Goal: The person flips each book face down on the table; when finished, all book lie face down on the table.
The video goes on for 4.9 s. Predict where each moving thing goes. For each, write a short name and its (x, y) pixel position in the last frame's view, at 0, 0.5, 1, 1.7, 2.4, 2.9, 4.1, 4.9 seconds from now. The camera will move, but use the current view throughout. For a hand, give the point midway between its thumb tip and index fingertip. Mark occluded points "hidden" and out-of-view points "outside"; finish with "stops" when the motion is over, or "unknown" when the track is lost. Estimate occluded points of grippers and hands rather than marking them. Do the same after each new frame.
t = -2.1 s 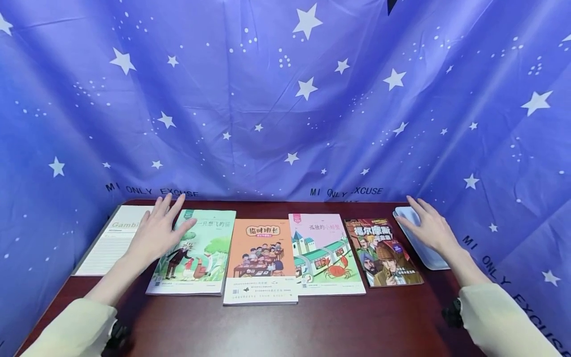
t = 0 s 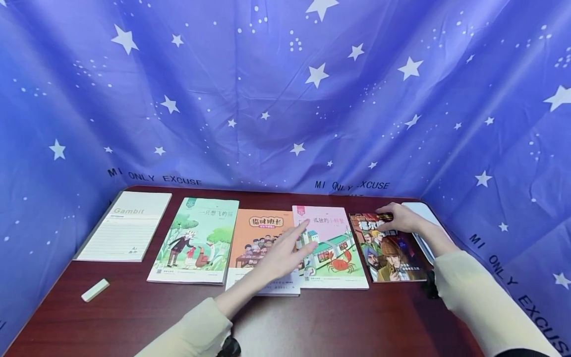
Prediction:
detective book with a green back cover: (386, 246) (386, 246) (388, 254) (389, 258) (392, 263) (393, 264) (393, 265) (377, 249)
left hand: (318, 232) (355, 260) (372, 287) (376, 286) (375, 289) (376, 288) (382, 284) (356, 262)
right hand: (381, 221) (382, 225) (384, 230) (391, 236) (394, 241) (396, 241) (398, 241) (396, 217)

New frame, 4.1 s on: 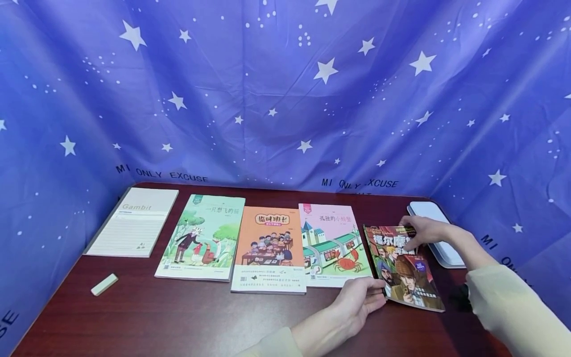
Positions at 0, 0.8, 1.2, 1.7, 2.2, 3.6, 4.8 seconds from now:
detective book with a green back cover: (401, 266) (385, 249) (364, 242) (327, 237) (306, 232) (295, 216) (298, 209)
left hand: (390, 285) (364, 262) (332, 244) (292, 228) (262, 218) (247, 213) (244, 209)
right hand: (407, 241) (405, 216) (395, 214) (368, 219) (354, 222) (348, 221) (352, 215)

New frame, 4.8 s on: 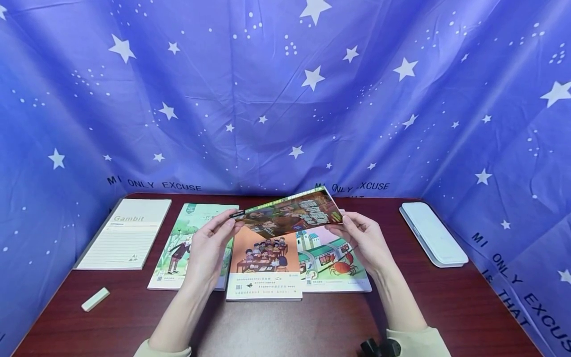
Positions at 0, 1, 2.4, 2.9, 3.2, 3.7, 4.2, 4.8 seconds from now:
detective book with a green back cover: (290, 213) (291, 223) (291, 224) (294, 222) (296, 223) (296, 224) (298, 225) (302, 226)
left hand: (237, 215) (238, 215) (238, 217) (241, 220) (246, 224) (251, 228) (257, 232) (263, 233)
right hand: (344, 217) (347, 219) (344, 212) (347, 216) (345, 214) (330, 226) (335, 224) (339, 218)

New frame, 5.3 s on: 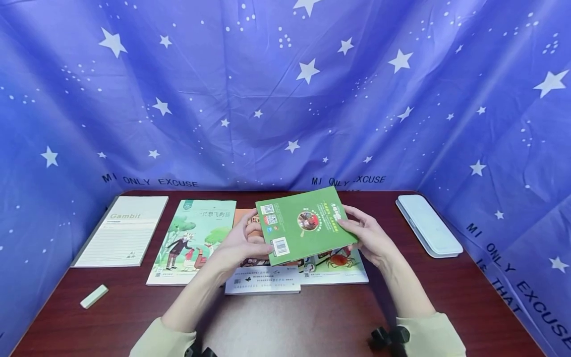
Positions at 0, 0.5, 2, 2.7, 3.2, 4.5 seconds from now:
detective book with a green back cover: (306, 222) (310, 223) (351, 237) (374, 241) (380, 244) (385, 243)
left hand: (270, 228) (276, 226) (331, 255) (366, 270) (378, 273) (386, 276)
right hand: (341, 216) (346, 219) (380, 211) (389, 209) (393, 210) (398, 211)

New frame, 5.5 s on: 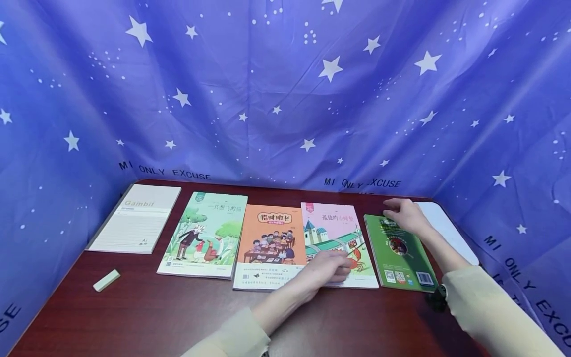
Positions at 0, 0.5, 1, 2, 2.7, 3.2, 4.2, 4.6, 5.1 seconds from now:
pink book with a crab on the cover: (336, 244) (336, 244) (336, 244) (338, 250) (342, 256) stops
left hand: (357, 262) (331, 255) (318, 262) (303, 286) (309, 289) (310, 288) (306, 281) (307, 278) (312, 277)
right hand: (389, 208) (359, 204) (340, 208) (342, 218) (345, 224) stops

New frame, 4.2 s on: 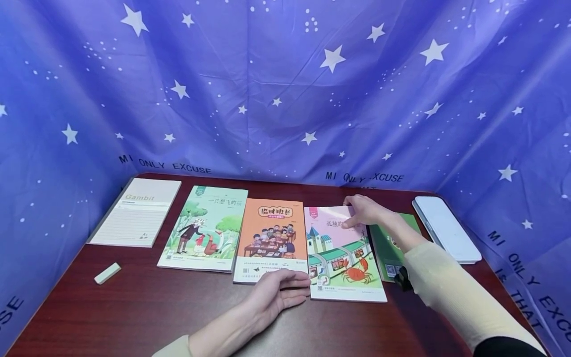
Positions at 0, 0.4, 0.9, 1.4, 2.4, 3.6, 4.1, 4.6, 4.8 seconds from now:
pink book with a crab on the cover: (344, 252) (344, 251) (344, 251) (341, 251) (309, 229) (292, 204) (294, 197) (293, 192) (294, 190)
left hand: (307, 276) (307, 273) (313, 273) (312, 269) (264, 219) (233, 193) stops
right hand: (347, 218) (347, 218) (347, 219) (349, 220) (353, 200) (352, 205) (354, 202) stops

